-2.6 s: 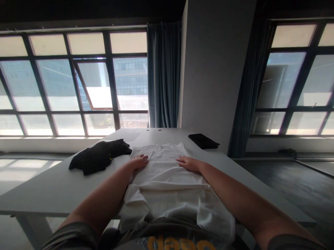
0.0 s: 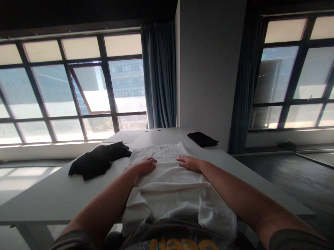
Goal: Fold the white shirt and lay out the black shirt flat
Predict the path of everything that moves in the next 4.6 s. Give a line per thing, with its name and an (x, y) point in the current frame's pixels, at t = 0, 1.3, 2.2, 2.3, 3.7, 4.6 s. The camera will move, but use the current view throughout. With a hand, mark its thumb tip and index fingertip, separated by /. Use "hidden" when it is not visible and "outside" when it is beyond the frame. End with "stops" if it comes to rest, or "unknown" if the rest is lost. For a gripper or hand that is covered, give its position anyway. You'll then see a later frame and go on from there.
right hand: (178, 165)/(176, 160) (179, 165)/(177, 160) (187, 162)/(185, 157) stops

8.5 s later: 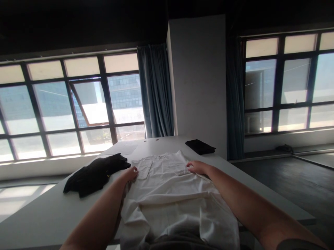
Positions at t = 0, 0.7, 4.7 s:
right hand: (189, 171)/(187, 167) (189, 170)/(186, 167) (177, 181)/(171, 178)

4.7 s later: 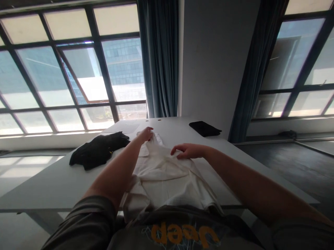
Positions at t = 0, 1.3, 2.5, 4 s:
white shirt: (164, 172) (171, 169) (172, 169) (168, 171)
right hand: (179, 160)/(173, 157) (196, 148)/(197, 148) (199, 150)/(196, 144) (210, 172)/(206, 170)

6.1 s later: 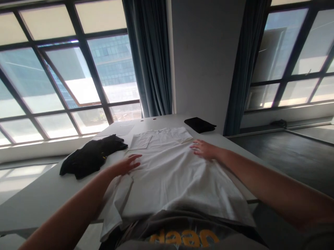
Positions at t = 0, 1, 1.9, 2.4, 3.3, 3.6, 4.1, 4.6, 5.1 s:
white shirt: (169, 169) (168, 169) (150, 171) (169, 166) (171, 172) (170, 170) (170, 170) (169, 170) (169, 166)
left hand: (138, 166)/(141, 158) (121, 191)/(122, 181) (111, 205)/(119, 195) (142, 188)/(154, 166) (144, 188)/(145, 180) (151, 224)/(150, 202) (145, 215)/(150, 202) (143, 197)/(146, 182) (138, 204)/(145, 187)

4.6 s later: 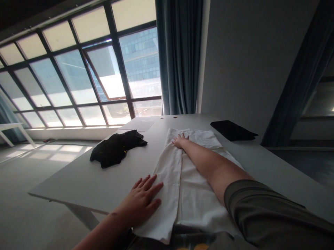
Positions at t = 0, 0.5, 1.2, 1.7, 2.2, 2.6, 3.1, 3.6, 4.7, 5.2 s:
white shirt: (188, 176) (187, 171) (199, 174) (197, 169) (187, 170) (181, 173) (182, 173) (184, 173) (181, 175) (191, 184)
left hand: (158, 200)/(162, 184) (153, 206)/(161, 190) (191, 208)/(193, 204) (267, 236)/(284, 241) (191, 209)/(193, 209) (162, 237)/(176, 210) (147, 219)/(157, 207) (146, 196)/(150, 192) (141, 214)/(155, 212) (160, 193)/(156, 195)
right hand: (171, 142)/(172, 138) (166, 140)/(168, 136) (216, 138)/(211, 142) (213, 138)/(210, 141) (186, 130)/(184, 133) (179, 150)/(178, 144) (199, 217)/(179, 203) (217, 246)/(207, 231) (215, 233)/(192, 222) (236, 208)/(226, 197)

